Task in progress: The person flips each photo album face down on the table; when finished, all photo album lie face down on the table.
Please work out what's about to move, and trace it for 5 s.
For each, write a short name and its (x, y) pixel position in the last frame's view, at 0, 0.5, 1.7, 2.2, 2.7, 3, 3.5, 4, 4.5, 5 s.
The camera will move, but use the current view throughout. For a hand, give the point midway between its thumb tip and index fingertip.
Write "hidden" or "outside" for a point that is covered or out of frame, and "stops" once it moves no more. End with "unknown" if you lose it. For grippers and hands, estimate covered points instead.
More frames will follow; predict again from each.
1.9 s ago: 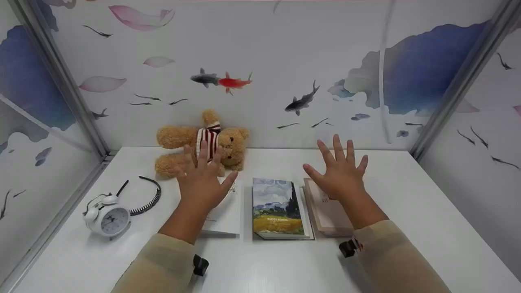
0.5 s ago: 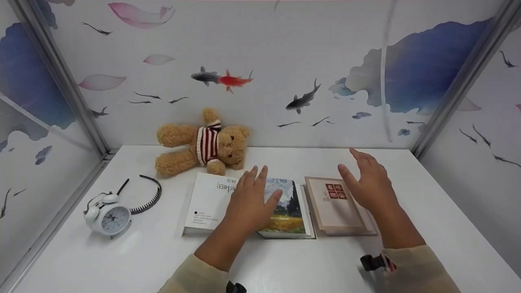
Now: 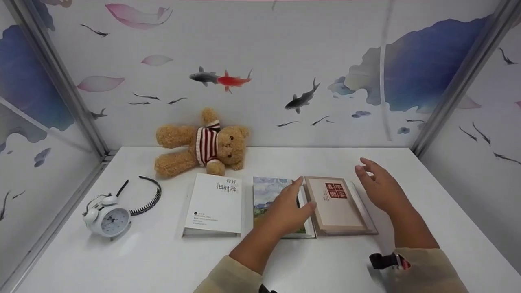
beige photo album with red characters: (339, 205) (339, 205) (337, 201) (336, 201) (331, 197) (333, 194) (342, 194) (346, 194) (351, 195) (351, 199)
left hand: (312, 189) (324, 195) (323, 191) (326, 190) (329, 187) (330, 189) (337, 187) (339, 187) (343, 200) (341, 210)
right hand: (360, 164) (356, 177) (341, 177) (335, 180) (332, 177) (337, 175) (350, 175) (353, 171) (362, 175) (367, 185)

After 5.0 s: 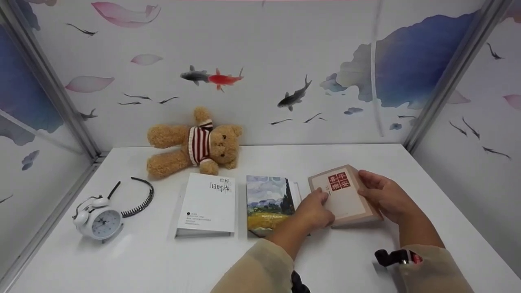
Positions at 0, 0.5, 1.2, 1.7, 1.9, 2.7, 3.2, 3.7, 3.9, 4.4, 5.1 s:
photo album with landscape painting cover: (274, 205) (274, 205) (274, 205) (274, 205) (274, 205) (274, 205) (273, 202) (268, 197) (268, 195) (264, 193) (271, 191)
left hand: (334, 206) (331, 205) (303, 182) (251, 176) (245, 179) (256, 193) (255, 189) (257, 180) (258, 177) (262, 175) (265, 180)
right hand: (360, 181) (359, 186) (344, 172) (301, 173) (292, 170) (287, 184) (283, 186) (277, 188) (274, 187) (272, 180) (281, 172)

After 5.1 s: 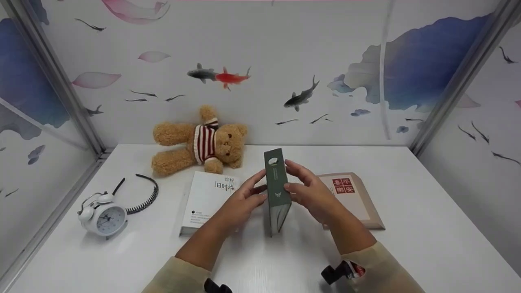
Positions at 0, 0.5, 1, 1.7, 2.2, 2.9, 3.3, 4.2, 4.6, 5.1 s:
white photo album: (210, 203) (210, 203) (210, 203) (210, 203) (210, 203) (210, 203) (210, 203) (211, 202) (211, 195) (216, 192)
left hand: (271, 181) (275, 190) (279, 204) (278, 212) (278, 212) (245, 176) (198, 175) (197, 187) (199, 180) (212, 176)
right hand: (288, 173) (291, 176) (293, 181) (296, 190) (295, 188) (275, 181) (245, 183) (232, 193) (230, 190) (229, 179)

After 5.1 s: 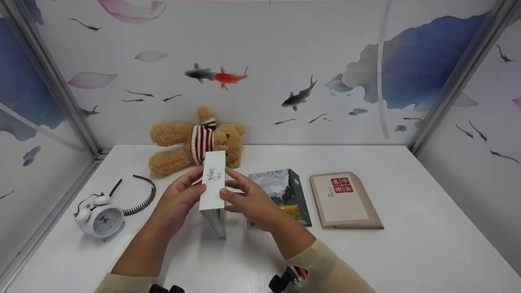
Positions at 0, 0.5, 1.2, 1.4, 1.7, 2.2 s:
left hand: (210, 176) (214, 176) (208, 192) (207, 193) (206, 194) (203, 198)
right hand: (226, 179) (229, 179) (230, 185) (229, 187) (229, 190) (231, 197)

